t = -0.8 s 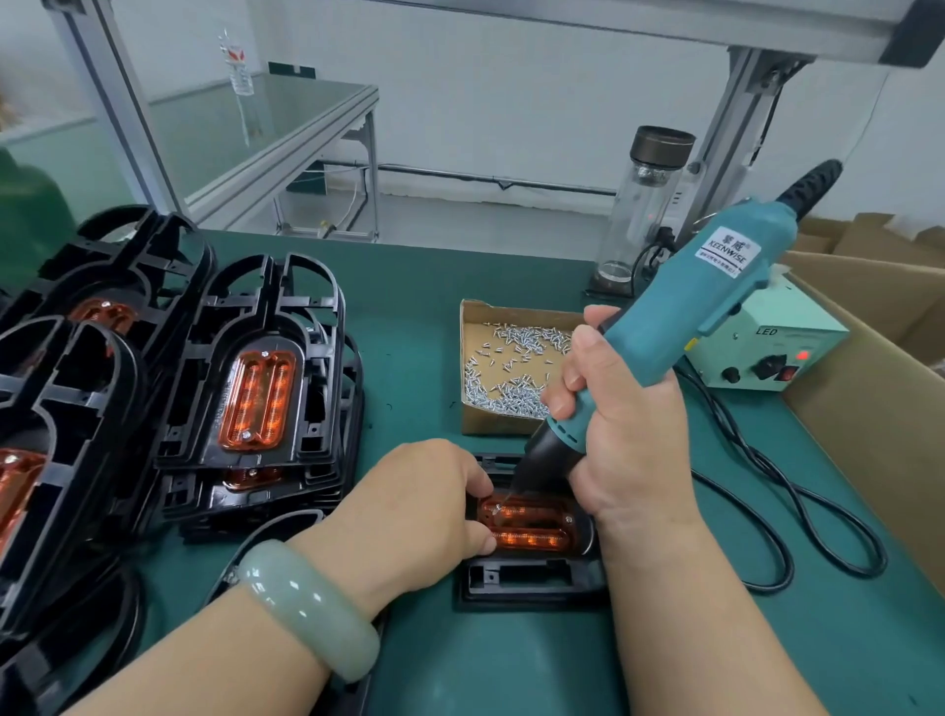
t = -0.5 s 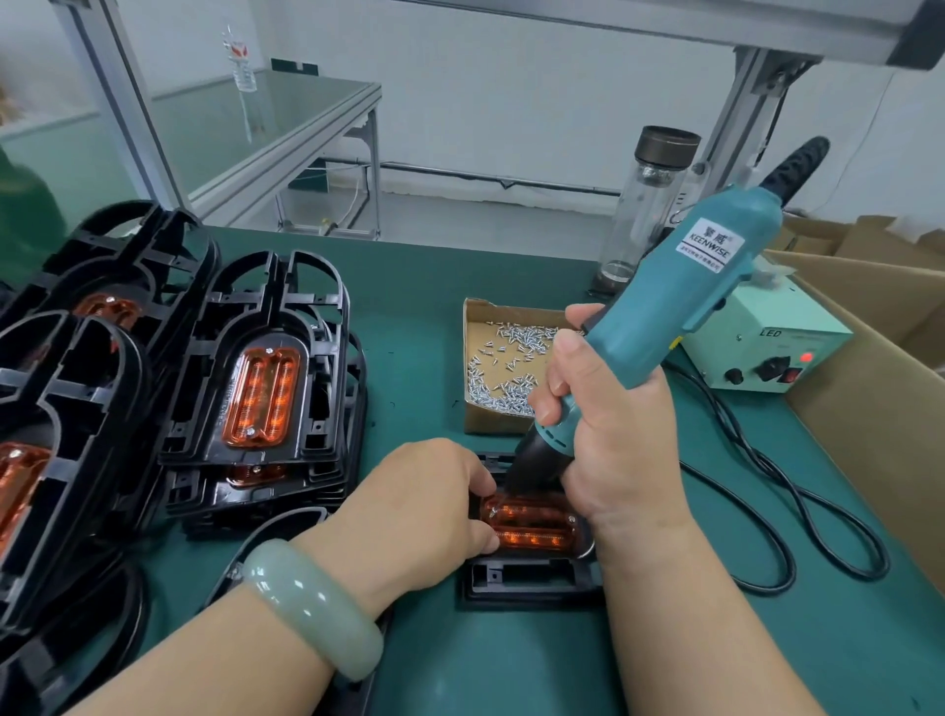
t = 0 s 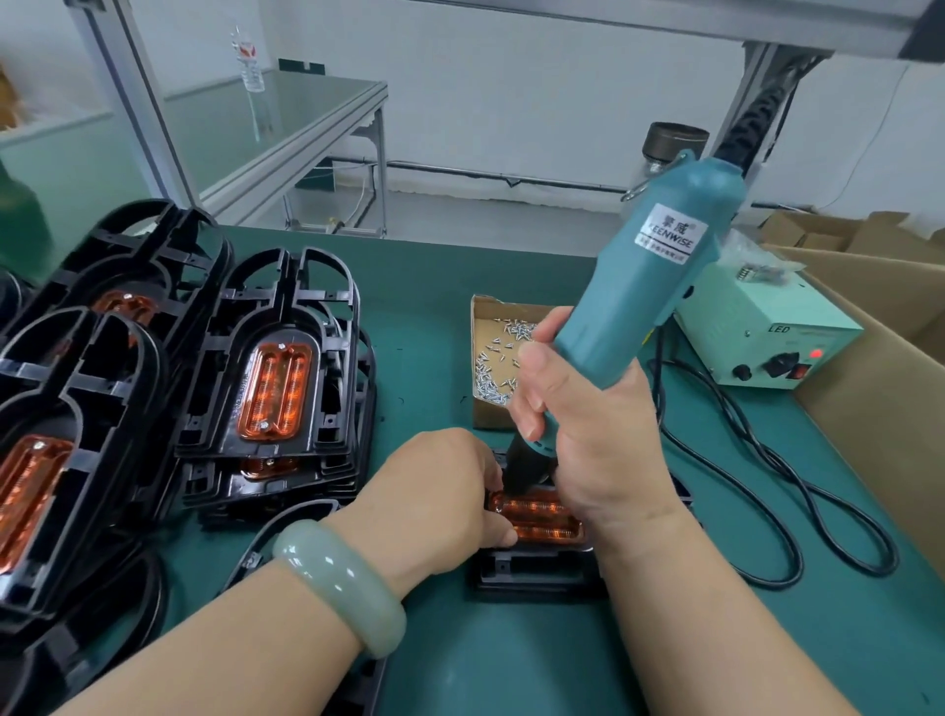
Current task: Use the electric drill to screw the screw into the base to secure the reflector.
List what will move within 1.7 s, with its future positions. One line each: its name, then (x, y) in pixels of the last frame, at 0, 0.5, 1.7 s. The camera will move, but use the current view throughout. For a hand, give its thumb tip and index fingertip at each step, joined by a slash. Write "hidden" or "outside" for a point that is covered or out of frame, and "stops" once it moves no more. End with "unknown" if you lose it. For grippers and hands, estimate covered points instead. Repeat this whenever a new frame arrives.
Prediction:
teal electric screwdriver: (626, 303) (656, 285) (671, 482)
black plastic base with orange reflector: (537, 527) (541, 535) (243, 292)
left hand: (520, 516)/(502, 486) (517, 520)/(500, 468) (318, 296)/(197, 215)
right hand: (518, 351)/(535, 341) (621, 304)/(553, 293) (630, 537)/(663, 465)

